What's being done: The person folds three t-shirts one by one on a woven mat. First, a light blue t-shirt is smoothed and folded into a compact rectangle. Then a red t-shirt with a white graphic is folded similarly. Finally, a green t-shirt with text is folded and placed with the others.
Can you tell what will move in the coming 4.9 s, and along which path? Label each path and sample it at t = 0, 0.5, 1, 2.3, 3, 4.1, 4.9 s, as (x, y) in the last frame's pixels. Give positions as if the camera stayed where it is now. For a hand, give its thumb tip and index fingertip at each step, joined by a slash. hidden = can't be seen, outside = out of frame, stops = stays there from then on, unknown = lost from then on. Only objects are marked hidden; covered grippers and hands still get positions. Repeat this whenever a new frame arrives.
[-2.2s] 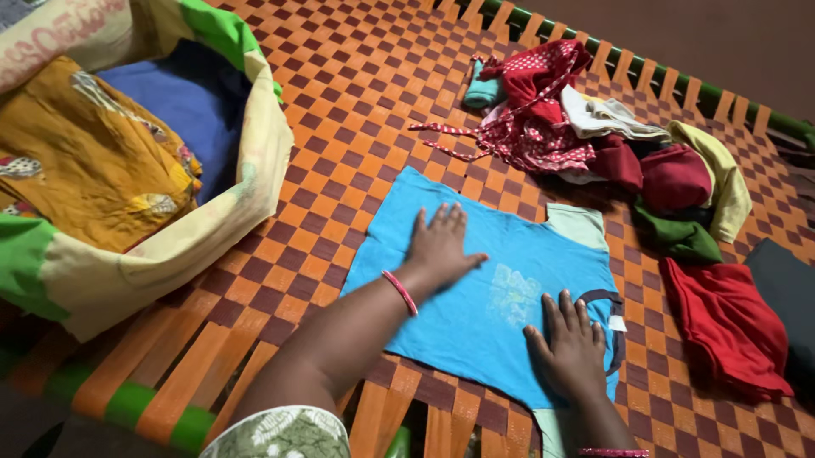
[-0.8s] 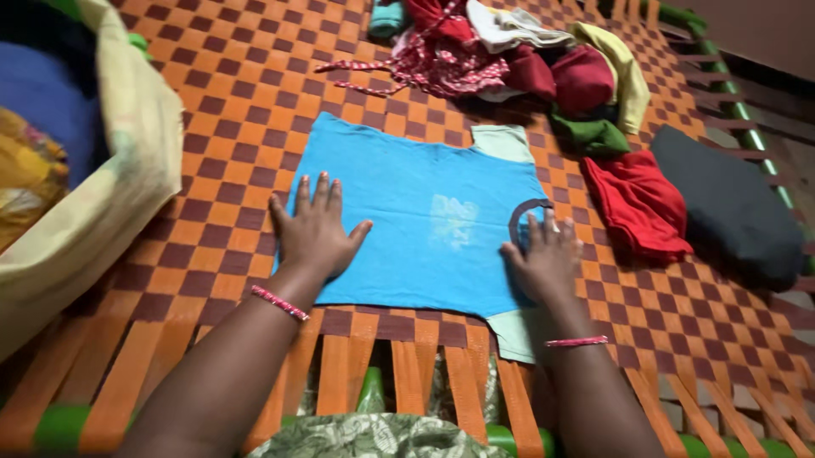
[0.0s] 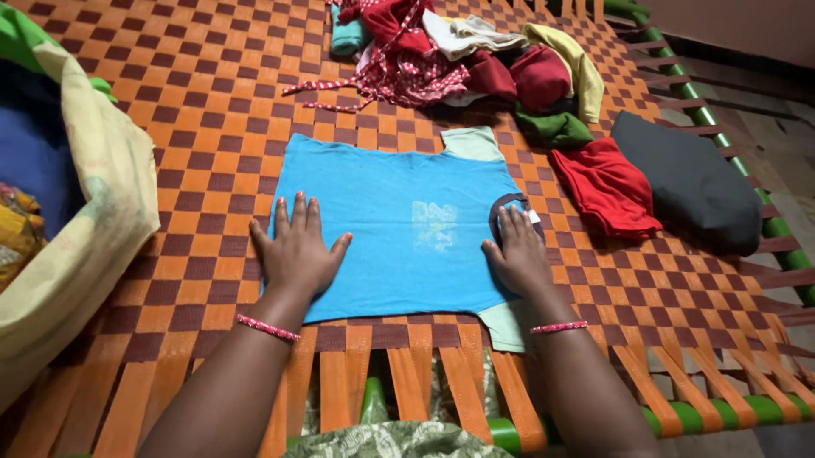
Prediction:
left hand: (346, 235)/(310, 197) (348, 236)/(312, 200) (351, 238)/(315, 200) (346, 236)/(310, 199) (343, 233)/(308, 195) (499, 321)/(500, 315) (445, 280)/(455, 258)
right hand: (484, 243)/(503, 206) (422, 232)/(432, 194) (407, 216)/(408, 179) (478, 249)/(494, 213) (439, 262)/(443, 221) (523, 231)/(520, 205) (548, 242)/(544, 243)

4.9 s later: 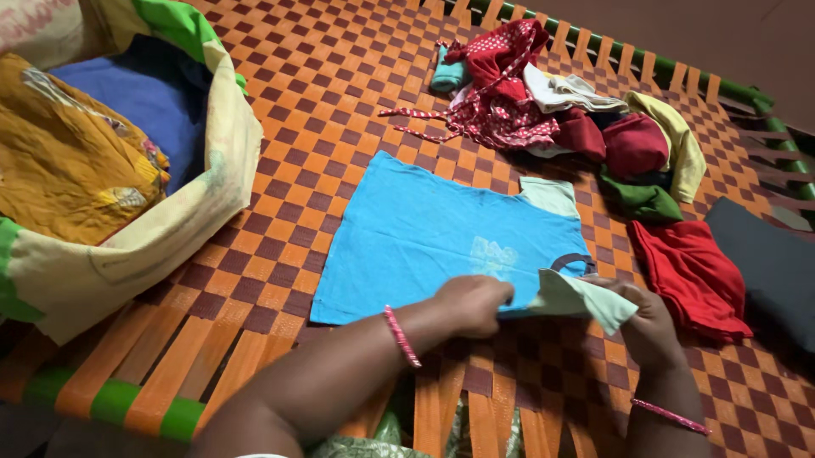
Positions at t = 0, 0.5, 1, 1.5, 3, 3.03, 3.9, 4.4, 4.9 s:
light blue t-shirt: (452, 252) (478, 262) (490, 271) (483, 267) (481, 274) (481, 275) (485, 270) (494, 244) (505, 263)
left hand: (490, 320)/(505, 301) (365, 267)/(380, 261) (384, 230)/(377, 190) (373, 228)/(383, 208) (374, 256)/(384, 211) (374, 256)/(383, 210) (405, 298)/(409, 293) (391, 205)/(401, 199) (375, 173)/(381, 166)
right hand: (607, 307)/(603, 308) (672, 327)/(654, 318) (631, 280)/(629, 258) (619, 292)/(616, 269) (598, 288)/(624, 247) (598, 289)/(624, 247) (513, 340)/(510, 309) (611, 283)/(629, 271) (691, 284)/(692, 283)

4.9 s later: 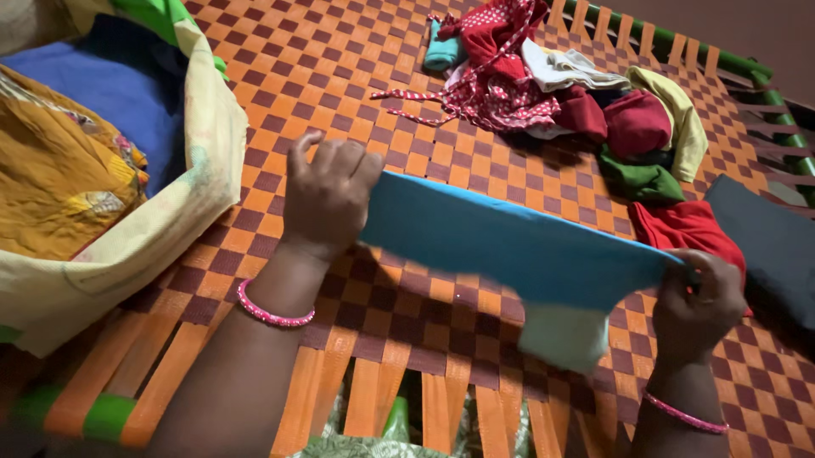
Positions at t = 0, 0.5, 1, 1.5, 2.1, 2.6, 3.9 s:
light blue t-shirt: (509, 252) (466, 236) (466, 258) (455, 253) stops
left hand: (371, 162)/(378, 155) (349, 212)/(361, 213) (353, 243)/(350, 234) (315, 253)/(318, 225) (320, 272)/(305, 256) (302, 254)/(300, 250) (404, 235)/(386, 193)
right hand: (694, 265)/(696, 265) (591, 297)/(591, 288) (588, 316)/(572, 309) (499, 330)/(488, 300) (508, 321)/(501, 310) (508, 322)/(501, 310) (527, 271)/(550, 236)

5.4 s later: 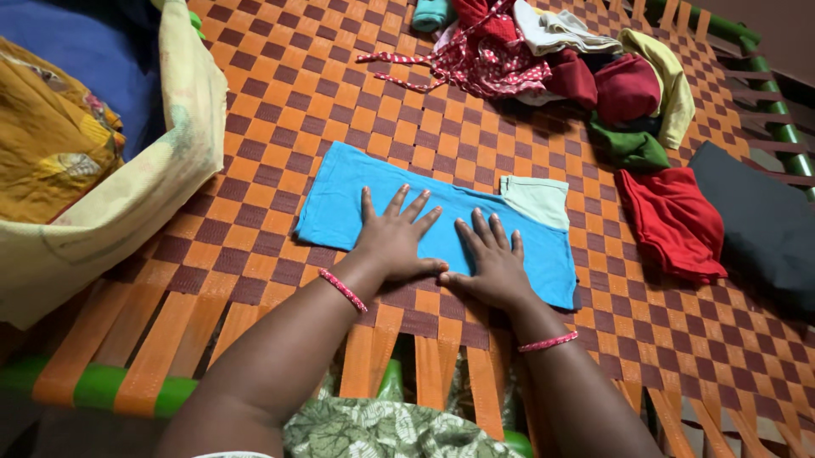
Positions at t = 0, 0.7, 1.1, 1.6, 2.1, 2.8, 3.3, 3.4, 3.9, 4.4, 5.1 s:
left hand: (444, 271)/(438, 209) (398, 257)/(376, 173) (405, 242)/(410, 180) (429, 237)/(411, 192) (370, 183)/(363, 148) (381, 204)/(351, 165) (453, 229)/(443, 192) (462, 238)/(451, 198) (461, 242)/(448, 198) stops

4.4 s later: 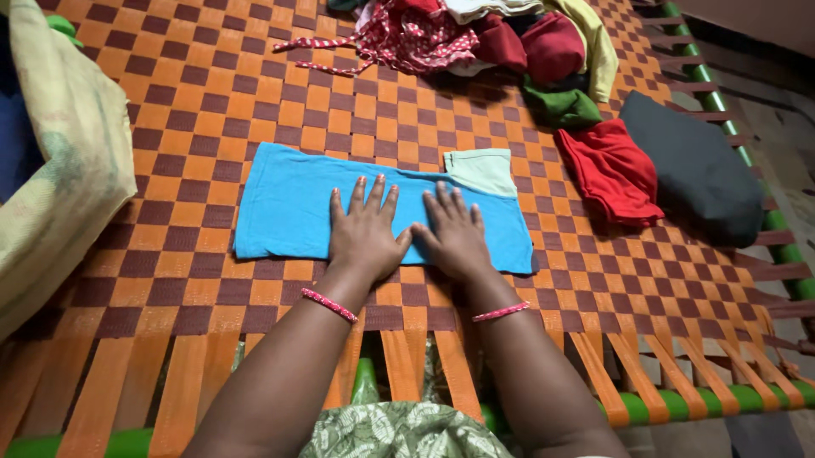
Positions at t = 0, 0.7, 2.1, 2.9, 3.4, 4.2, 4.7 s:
left hand: (412, 231)/(393, 186) (414, 228)/(394, 184) (394, 225)/(371, 176) (393, 226)/(370, 180) (394, 222)/(373, 180) (412, 235)/(419, 206) (447, 241)/(436, 193)
right hand: (414, 226)/(428, 190) (430, 220)/(433, 181) (463, 216)/(475, 182) (481, 179)/(496, 152) (503, 194)/(508, 188) (467, 209)/(474, 178) (454, 233)/(455, 195)

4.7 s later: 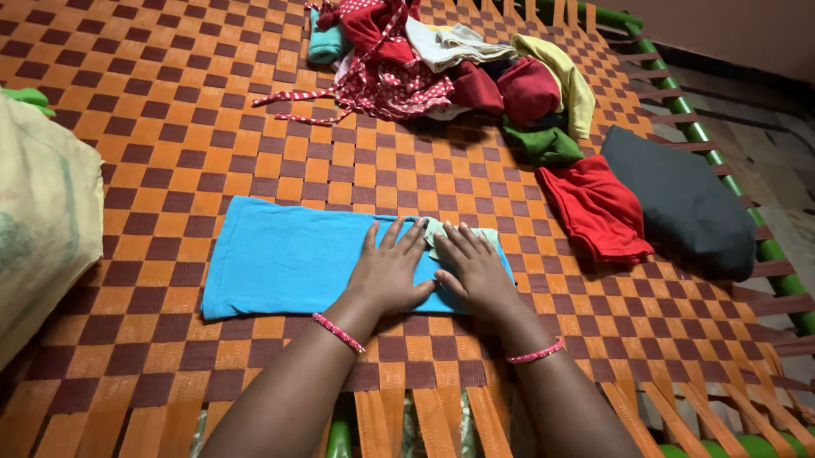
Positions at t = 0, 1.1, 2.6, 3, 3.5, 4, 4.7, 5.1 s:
light blue t-shirt: (359, 261) (359, 261) (359, 261) (359, 261) (375, 259) (384, 275) (364, 260) (354, 256)
left hand: (431, 283)/(420, 233) (430, 286)/(433, 238) (350, 258)/(330, 210) (268, 230)/(238, 189) (348, 240)/(336, 210) (397, 246)/(401, 222) (325, 252)/(317, 204) (300, 242)/(294, 202)
right hand: (438, 274)/(439, 234) (427, 264)/(448, 223) (463, 253)/(479, 224) (454, 249)/(496, 215) (472, 255)/(502, 234) (451, 255)/(461, 214) (420, 260)/(411, 237) (387, 288)/(384, 243)

